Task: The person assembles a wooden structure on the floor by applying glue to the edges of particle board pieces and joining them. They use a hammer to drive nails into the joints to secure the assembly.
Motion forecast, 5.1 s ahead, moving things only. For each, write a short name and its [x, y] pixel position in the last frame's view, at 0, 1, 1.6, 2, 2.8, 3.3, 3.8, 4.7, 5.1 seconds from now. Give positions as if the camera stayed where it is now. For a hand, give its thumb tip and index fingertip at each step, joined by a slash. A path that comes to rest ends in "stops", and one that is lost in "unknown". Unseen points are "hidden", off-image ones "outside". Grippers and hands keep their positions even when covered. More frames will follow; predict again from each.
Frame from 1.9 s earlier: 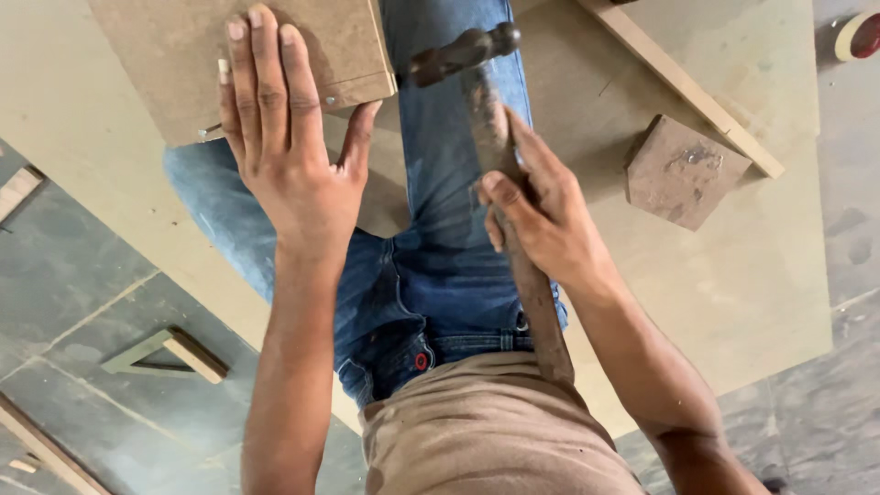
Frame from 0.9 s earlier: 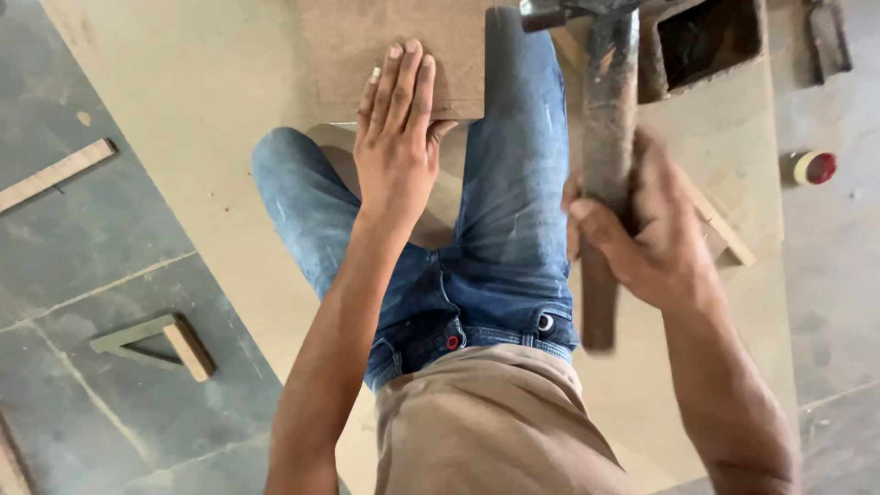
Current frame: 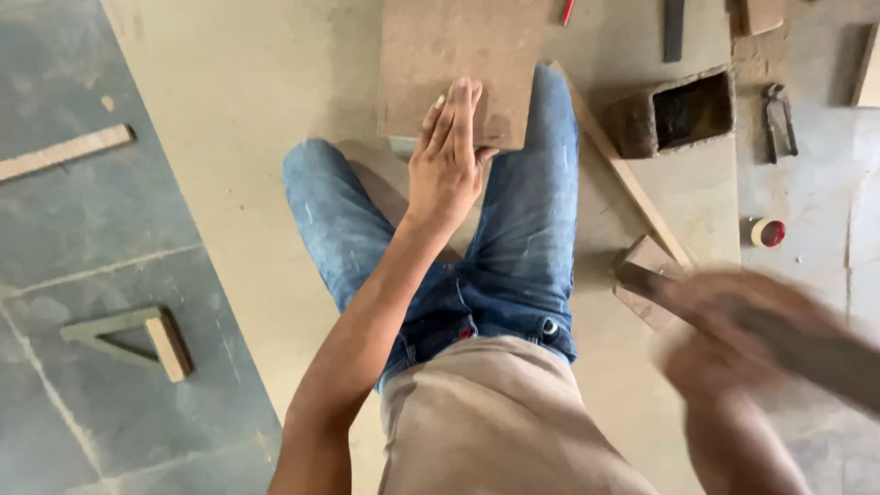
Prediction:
ball-peen hammer with wooden handle: [804, 351] [620, 191] [614, 189] [614, 193] [600, 183] [600, 185] [598, 166] [472, 169] [470, 178]
particle board box assembly: [458, 66] [475, 76] [485, 73] [492, 81] [483, 80] [487, 84] [493, 63] [482, 44] [481, 44]
left hand: [498, 142]/[463, 85] [455, 141]/[429, 87] [448, 115]/[399, 33] [413, 118]/[408, 36] [423, 122]/[403, 42] [439, 121]/[415, 34] [434, 118]/[431, 44] [401, 95]/[424, 46] [409, 97]/[422, 48]
right hand: [615, 241]/[642, 208] [592, 230]/[601, 226] [588, 227]/[596, 218] [591, 228]/[599, 218] [576, 218]/[586, 212] [578, 219]/[585, 212] [581, 214]/[606, 188] [500, 192]/[503, 156] [502, 202]/[505, 171]

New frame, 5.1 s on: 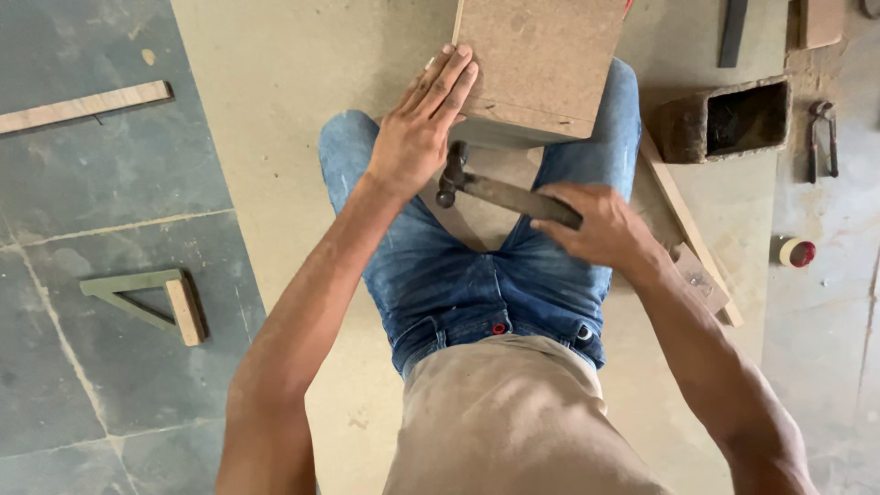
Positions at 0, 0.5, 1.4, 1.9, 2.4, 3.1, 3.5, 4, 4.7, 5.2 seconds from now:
ball-peen hammer with wooden handle: [506, 195] [874, 338] [586, 169] [725, 172] [740, 186] [628, 227] [613, 194] stops
particle board box assembly: [536, 66] [537, 50] [548, 60] [537, 82] [524, 75] [508, 47] [484, 17] outside outside outside
left hand: [452, 109]/[476, 64] [448, 110]/[469, 64] [449, 104]/[483, 64] [443, 106]/[478, 58] [465, 113]/[484, 27] [542, 151]/[544, 69] [479, 193]/[479, 187] [442, 197]/[444, 190] [189, 74]/[168, 49] [221, 106]/[238, 100]
right hand: [537, 222]/[542, 191] [689, 267]/[692, 249] [592, 208]/[622, 176] [677, 206]/[684, 204] [680, 216]/[685, 212] [606, 239]/[617, 239] [598, 238]/[591, 228] [519, 91]/[532, 62] outside [269, 62]/[274, 61]

